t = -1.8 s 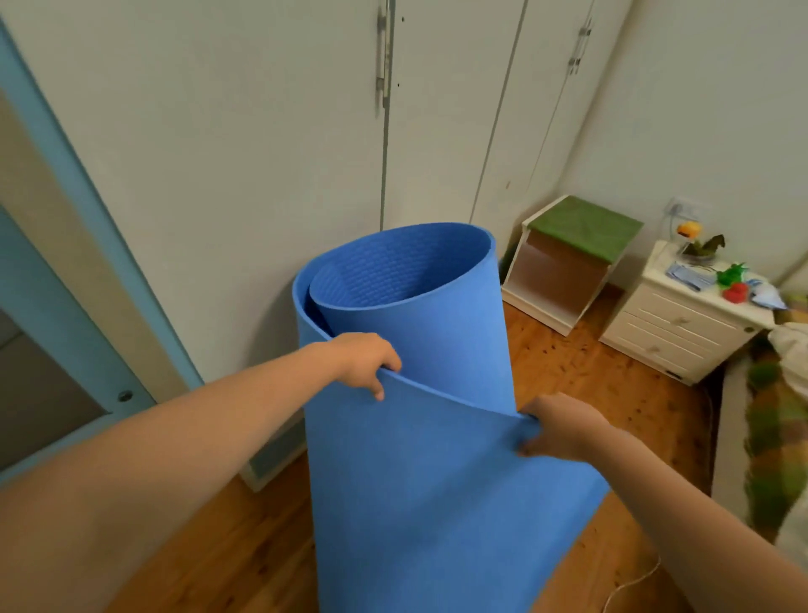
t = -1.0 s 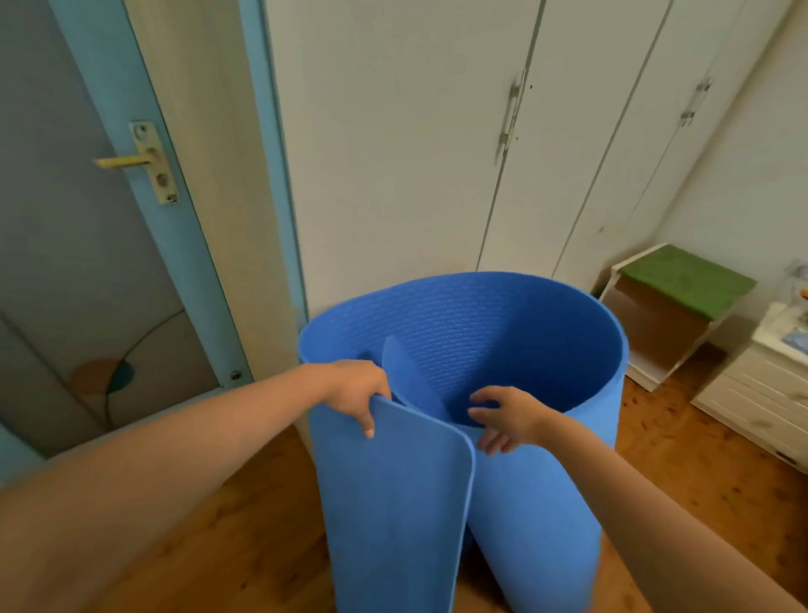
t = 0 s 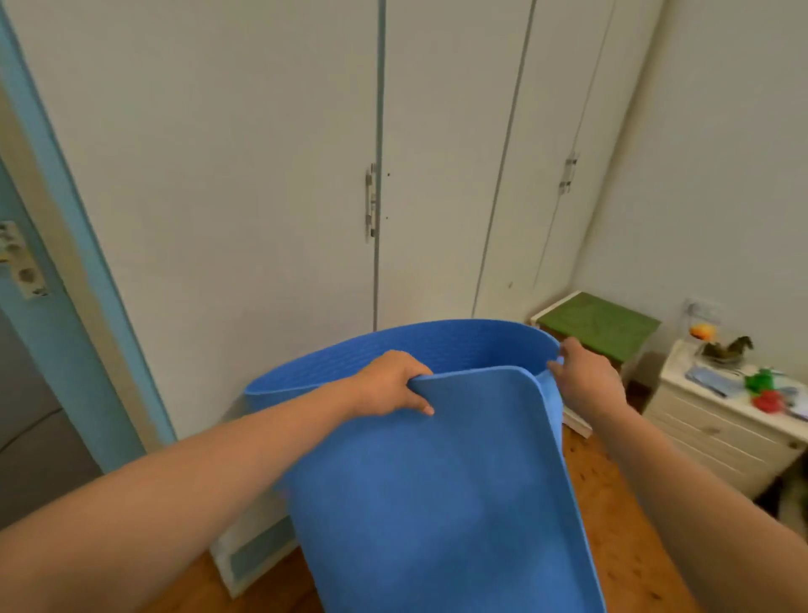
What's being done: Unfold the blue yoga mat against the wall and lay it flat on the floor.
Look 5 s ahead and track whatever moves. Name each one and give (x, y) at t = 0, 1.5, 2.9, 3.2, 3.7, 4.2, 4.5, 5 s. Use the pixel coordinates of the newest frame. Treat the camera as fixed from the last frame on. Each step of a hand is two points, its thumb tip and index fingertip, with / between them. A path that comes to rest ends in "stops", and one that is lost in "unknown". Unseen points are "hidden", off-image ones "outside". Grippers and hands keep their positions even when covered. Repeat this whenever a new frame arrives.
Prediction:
blue yoga mat: (429, 461) (218, 607) outside outside stops
left hand: (429, 413)/(425, 405) (162, 484)/(180, 449) outside outside outside outside outside outside
right hand: (549, 360)/(556, 358) (257, 608)/(303, 584) outside outside outside outside outside outside

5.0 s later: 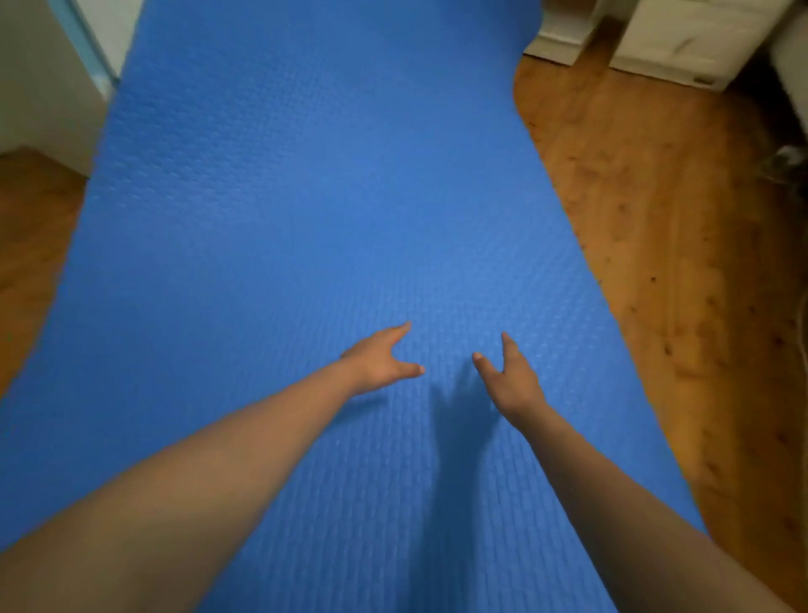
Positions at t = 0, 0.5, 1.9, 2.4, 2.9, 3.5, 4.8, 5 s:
blue yoga mat: (341, 291) (370, 310) (411, 296) (487, 294) (486, 278) (486, 278) (387, 303) (370, 305)
left hand: (422, 367)/(405, 320) (576, 446)/(556, 391) (587, 455)/(565, 407) (624, 464)/(601, 415) (583, 427)/(562, 379) (297, 343)/(280, 305) (109, 332)/(108, 331) (91, 321)/(88, 320)
right hand: (473, 354)/(502, 334) (607, 411)/(646, 404) (673, 431)/(731, 466) (753, 478)/outside (667, 453)/(707, 443) (284, 390)/(304, 345) (94, 391)/(151, 327) (71, 374)/(132, 315)

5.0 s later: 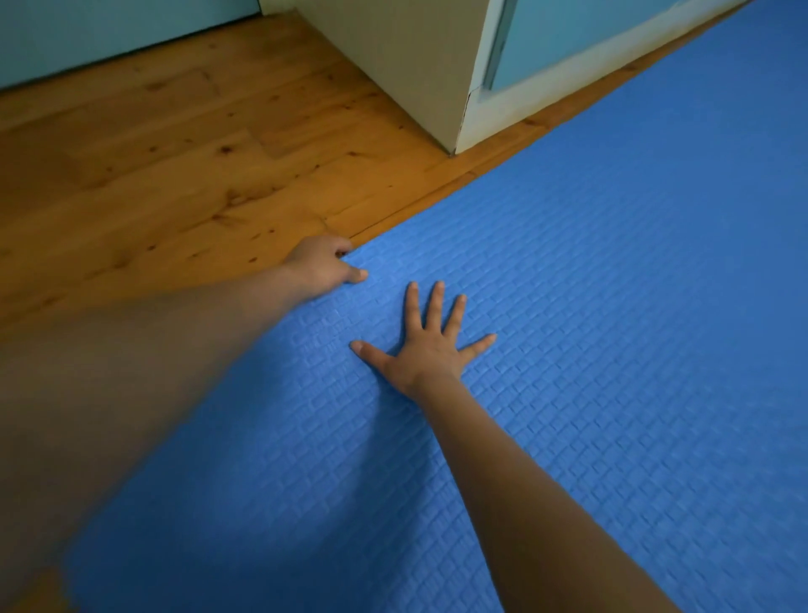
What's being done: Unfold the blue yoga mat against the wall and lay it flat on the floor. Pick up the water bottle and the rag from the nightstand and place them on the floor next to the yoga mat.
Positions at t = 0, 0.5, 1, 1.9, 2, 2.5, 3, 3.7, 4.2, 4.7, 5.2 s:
blue yoga mat: (581, 310) (591, 286) (624, 284) stops
left hand: (367, 272)/(358, 267) (352, 211)/(337, 219) (352, 219)/(353, 199) (397, 304)/(387, 261) (476, 346)/(466, 301) outside outside unknown
right hand: (350, 341)/(411, 280) (338, 259)/(384, 215) (345, 254)/(383, 215) (535, 432)/(539, 378) (600, 464)/(601, 400) outside outside unknown

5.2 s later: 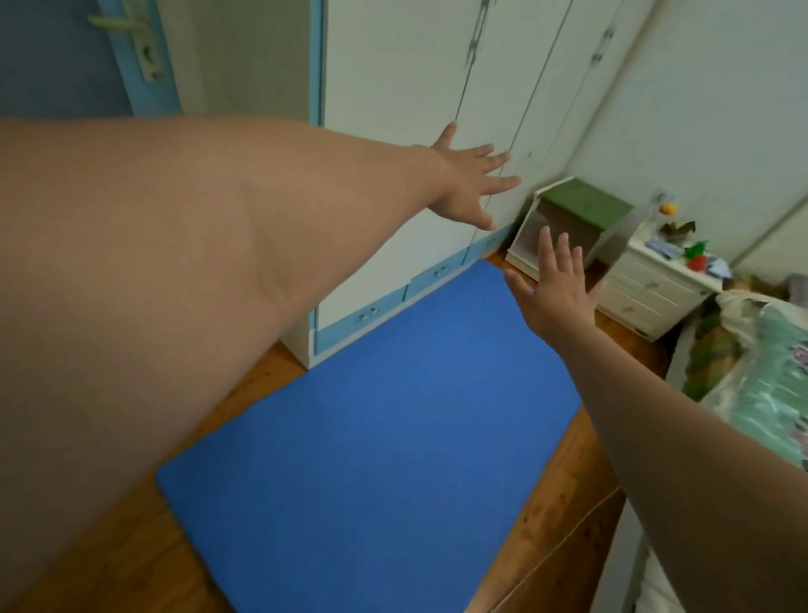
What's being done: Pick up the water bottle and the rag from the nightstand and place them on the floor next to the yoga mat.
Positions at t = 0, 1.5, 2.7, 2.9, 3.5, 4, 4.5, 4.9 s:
left hand: (495, 222)/(518, 173) outside outside outside outside (796, 149)/(798, 129) (766, 161)/(765, 144) (735, 171)/(732, 157)
right hand: (508, 268)/(546, 227) outside outside outside outside outside (795, 165)/(805, 153) (751, 183)/(759, 172)

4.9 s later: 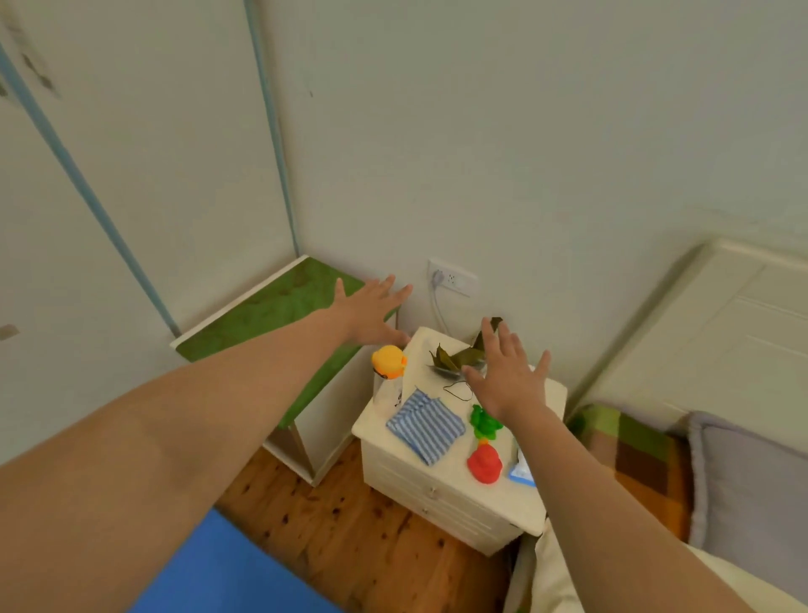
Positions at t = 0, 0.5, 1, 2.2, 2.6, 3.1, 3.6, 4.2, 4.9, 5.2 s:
clear water bottle with yellow cap: (388, 382) (388, 382) (396, 372) outside hidden hidden hidden hidden hidden hidden
blue and white striped rag: (425, 426) (425, 426) (425, 426) outside hidden hidden hidden hidden hidden hidden
left hand: (410, 336)/(408, 280) (393, 376)/(396, 326) (404, 371)/(401, 340) outside unknown
right hand: (465, 362)/(485, 315) (426, 395)/(431, 359) (407, 445)/(410, 412) outside unknown

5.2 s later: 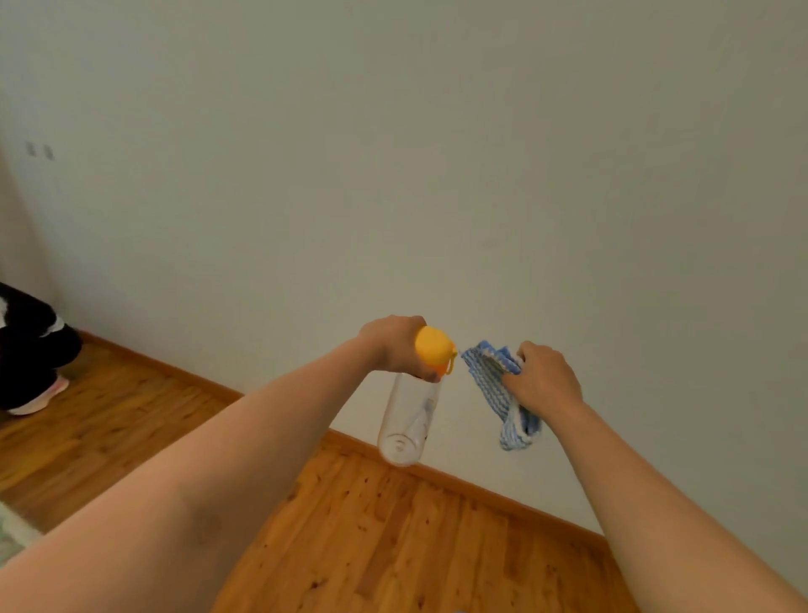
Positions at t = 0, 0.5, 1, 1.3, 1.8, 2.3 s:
clear water bottle with yellow cap: (415, 396) (407, 429) (394, 518) (393, 566) (399, 585) (393, 591)
blue and white striped rag: (502, 392) (455, 427) (432, 525) (428, 561) outside outside
left hand: (442, 376)/(426, 334) (421, 424)/(409, 398) (403, 521)/(394, 494) (401, 571)/(394, 545) (407, 586)/(401, 558) (399, 599)/(394, 568)
right hand: (511, 368)/(523, 372) (455, 415)/(463, 414) (433, 518)/(436, 515) (431, 559)/(432, 553) outside outside

